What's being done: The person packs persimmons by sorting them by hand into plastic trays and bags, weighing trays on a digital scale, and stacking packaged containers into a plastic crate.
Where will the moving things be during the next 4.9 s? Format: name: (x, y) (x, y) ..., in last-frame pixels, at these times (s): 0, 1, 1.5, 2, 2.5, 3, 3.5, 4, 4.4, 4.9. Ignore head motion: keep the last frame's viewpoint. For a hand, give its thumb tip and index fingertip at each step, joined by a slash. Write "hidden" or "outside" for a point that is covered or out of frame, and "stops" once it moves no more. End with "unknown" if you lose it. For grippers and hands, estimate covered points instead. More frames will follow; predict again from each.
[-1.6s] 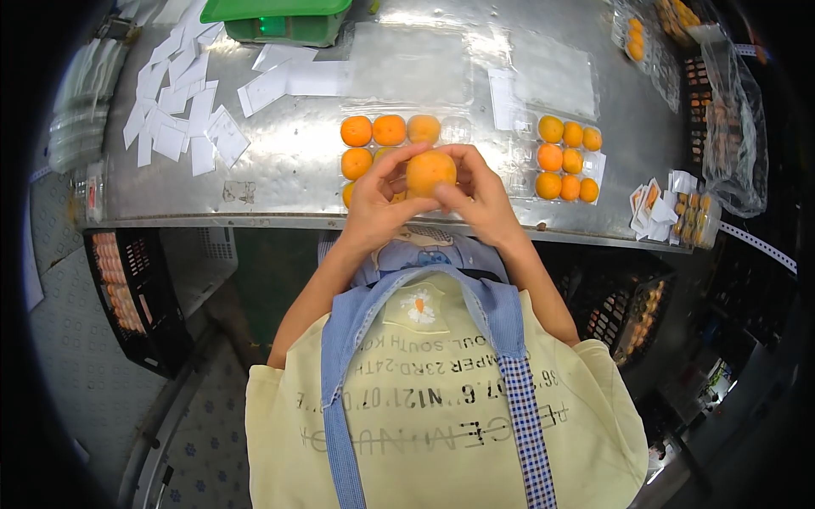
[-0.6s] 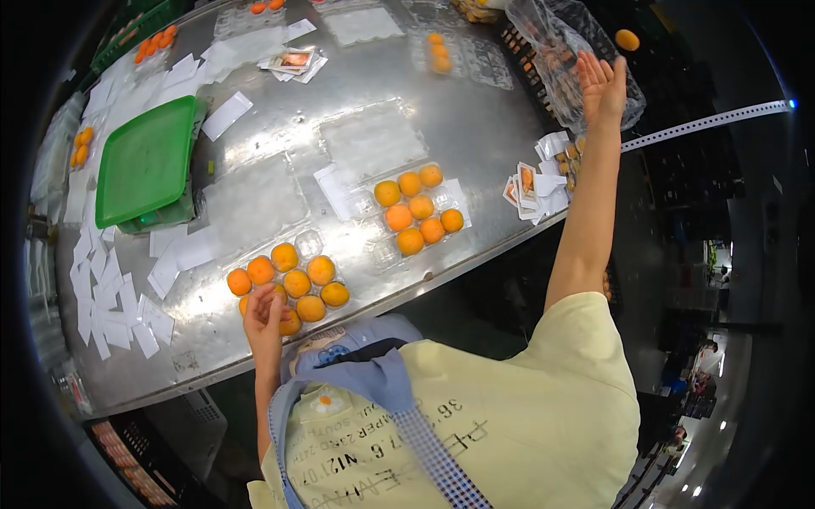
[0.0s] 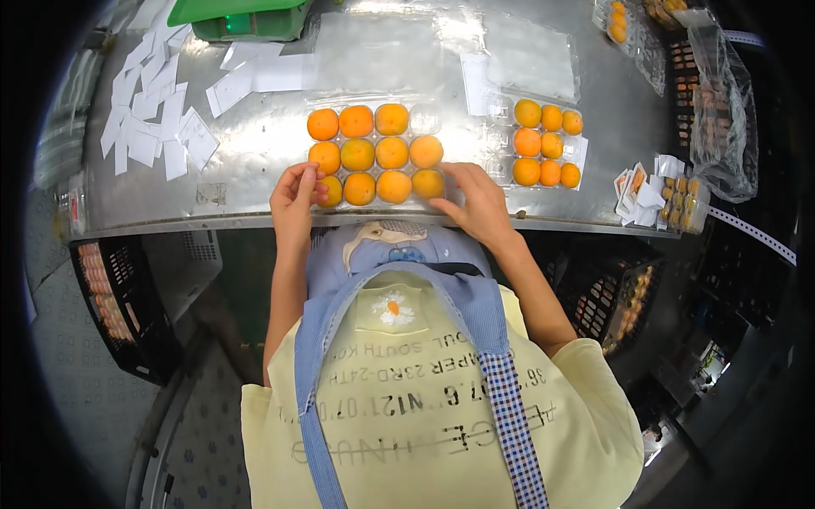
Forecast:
orange persimmon: (428, 183) (436, 196) (535, 185) (759, 137) hidden hidden hidden hidden hidden hidden
left hand: (311, 168)/(318, 164) (418, 178)/(434, 175) (457, 184)/(463, 183) (434, 184)/(438, 179) (362, 186)/(367, 177) (424, 181)/(418, 139) (416, 165)/(417, 136) (397, 140)/(415, 136) (386, 140)/(414, 142) (389, 145)/(398, 122)
right hand: (441, 197)/(446, 166) (431, 224)/(442, 169) (549, 177)/(526, 167) (747, 133)/(739, 122) (446, 166)/(440, 134) (434, 168)/(431, 145) (434, 149)/(433, 144) (431, 145)/(433, 144) (439, 134)/(429, 146) (437, 135)/(427, 131)

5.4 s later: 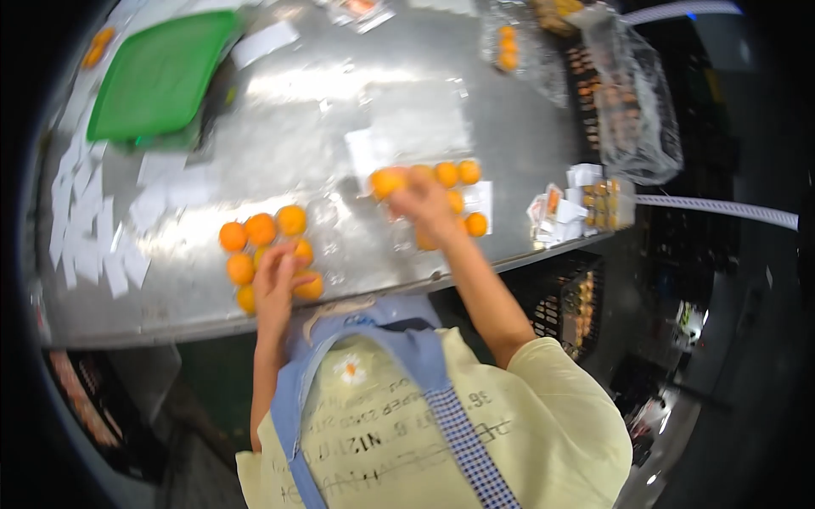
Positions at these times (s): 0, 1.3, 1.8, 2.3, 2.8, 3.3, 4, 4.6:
deep orange persimmon: (261, 229) (258, 229) (262, 229) (292, 215) (302, 224) (300, 238) (341, 242) (700, 127)
deep orange persimmon: (233, 237) (233, 237) (233, 237) (233, 234) (239, 248) (262, 254) (305, 267) (395, 256)
left hand: (291, 257)/(293, 243) (235, 279)/(220, 266) (232, 274)/(217, 260) (240, 240)/(222, 223) (211, 253)/(225, 227) (257, 256)/(259, 232) (313, 272)/(301, 247) (403, 259)/(405, 239)
right hand: (403, 183)/(404, 166) (265, 241)/(254, 220) (261, 243)/(248, 219) (287, 235)/(280, 204) (291, 245)/(286, 213) (292, 261)/(281, 227) (352, 236)/(336, 228) (679, 129)/(670, 118)

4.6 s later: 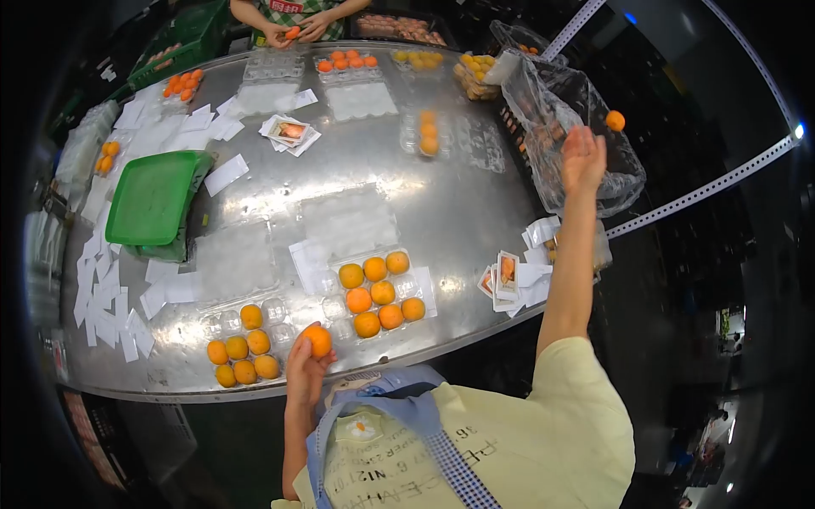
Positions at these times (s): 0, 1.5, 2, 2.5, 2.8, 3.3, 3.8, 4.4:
deep orange persimmon: (316, 341) (339, 328) (335, 334) (351, 336) (374, 321) (605, 142) hidden hidden
left hand: (307, 340)/(317, 326) (316, 327)/(339, 322) (315, 334)/(335, 321) (335, 334)/(339, 320) (345, 339)/(348, 333) (323, 337)/(334, 351) (261, 370)/(263, 369) (217, 353)/(203, 343)
right hand: (590, 138)/(577, 131) (341, 346)/(331, 309) (352, 325)/(336, 312) (354, 357)/(342, 320) (384, 330)/(371, 302) (584, 140)/(569, 133) (293, 308)/(282, 298) (256, 326)/(242, 311)

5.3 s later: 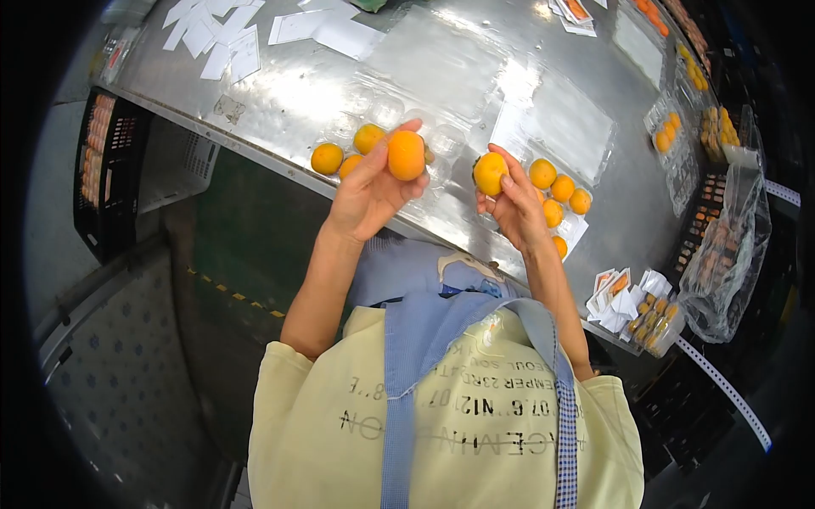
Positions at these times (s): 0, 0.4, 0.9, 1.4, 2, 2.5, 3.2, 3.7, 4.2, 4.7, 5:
yellow-orange persimmon: (490, 173) (539, 210) (557, 222) (620, 223) hidden hidden hidden hidden hidden hidden hidden
orange persimmon: (406, 155) (460, 186) (494, 207) (502, 217) (510, 214) (520, 221) (614, 217) hidden hidden hidden hidden
orange persimmon: (387, 183) (387, 183) (387, 183) (387, 183) (387, 183) (387, 183) (387, 183) (387, 183) (424, 189) (430, 188) (430, 183)
yellow-orange persimmon: (327, 158) (327, 158) (327, 158) (327, 158) (327, 158) (327, 158) (327, 158) (327, 158) (327, 158) (369, 171) (368, 171)
left hand: (380, 140)/(416, 127) (481, 206)/(475, 163) (515, 235)/(512, 187) (519, 248)/(518, 197) (518, 226)/(514, 195) (516, 216)/(516, 202) (512, 213)/(516, 203) (361, 138)/(359, 127) (345, 150)/(346, 142) (373, 190)/(370, 154) (371, 182)/(367, 150)
right hand: (504, 179)/(489, 152) (542, 217)/(542, 192) (549, 236)/(565, 207) (626, 234)/(636, 215) (644, 216)/(651, 197) (527, 246)/(541, 205) (627, 232)/(626, 212) (665, 203)/(663, 190) (422, 204)/(418, 168) (414, 203)/(417, 166) (400, 198)/(408, 166)

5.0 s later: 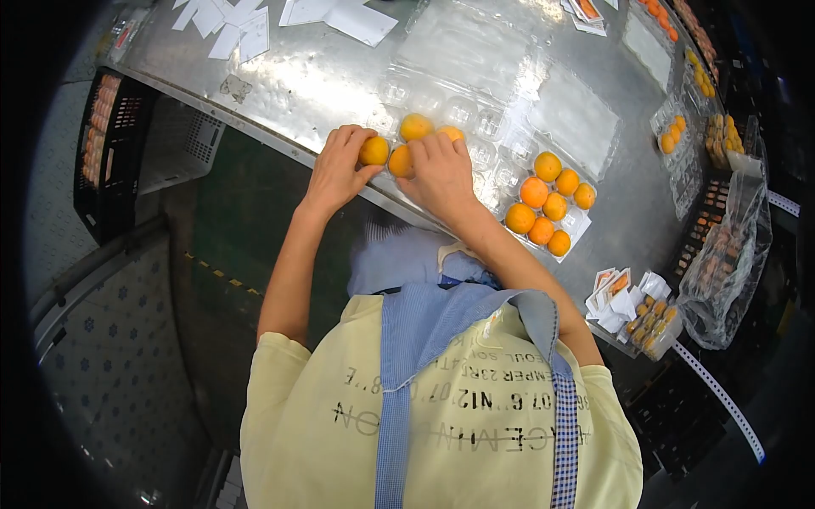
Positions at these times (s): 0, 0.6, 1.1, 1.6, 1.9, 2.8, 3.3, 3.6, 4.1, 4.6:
orange persimmon: (434, 169) (468, 177) (512, 194) (521, 204) (521, 205) (533, 213) (587, 229) stops
yellow-orange persimmon: (373, 151) (421, 179) (489, 204) (540, 232) (541, 225) (539, 231) (553, 222) (558, 226) (566, 227) (558, 232)
left hand: (376, 164)/(374, 131) (399, 160)/(427, 148) (488, 192)/(494, 182) (509, 200)/(514, 195) (515, 220)/(515, 194) (525, 209)/(521, 211) (518, 195)/(524, 187) (523, 200)/(526, 191) (525, 198)/(532, 193) (523, 208)/(521, 203)
right hand: (404, 181)/(414, 149) (481, 188)/(472, 158) (507, 215)/(530, 176) (529, 219)/(530, 182) (537, 205)/(529, 188) (533, 236)/(550, 202) (581, 240)/(599, 224) (580, 236)/(593, 215) (583, 235)/(595, 215) (530, 243)/(548, 206)

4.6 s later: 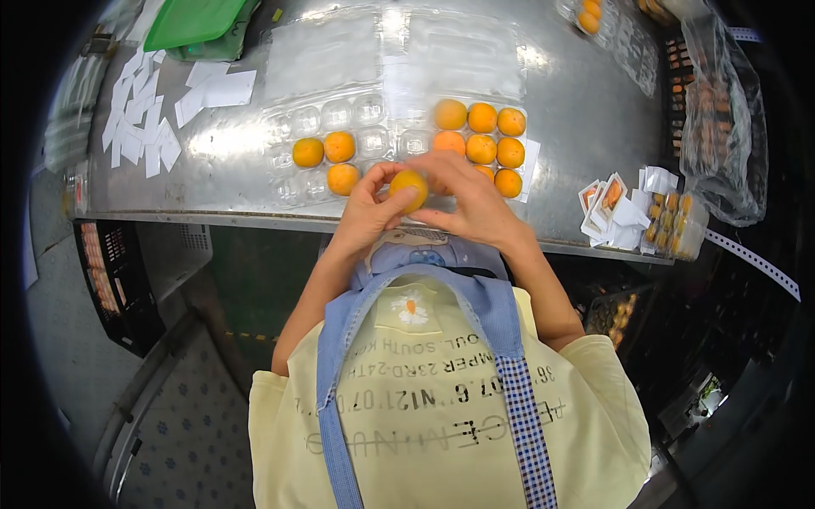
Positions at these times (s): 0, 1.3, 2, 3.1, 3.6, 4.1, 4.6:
yellow-orange persimmon: (407, 191) (413, 183) (413, 183) (417, 121) (411, 112) (404, 115) (404, 115)
left hand: (401, 177)/(409, 170) (400, 179)/(416, 166) (365, 165)/(399, 157) (297, 162)/(317, 152) (278, 184)/(284, 175) (286, 183)/(291, 175) (297, 185)/(297, 174)
right hand: (423, 209)/(417, 162) (426, 209)/(424, 162) (423, 206)/(422, 159) (425, 136)/(430, 104) (421, 124)/(417, 99) (339, 158)/(327, 131) (338, 157)/(325, 135)

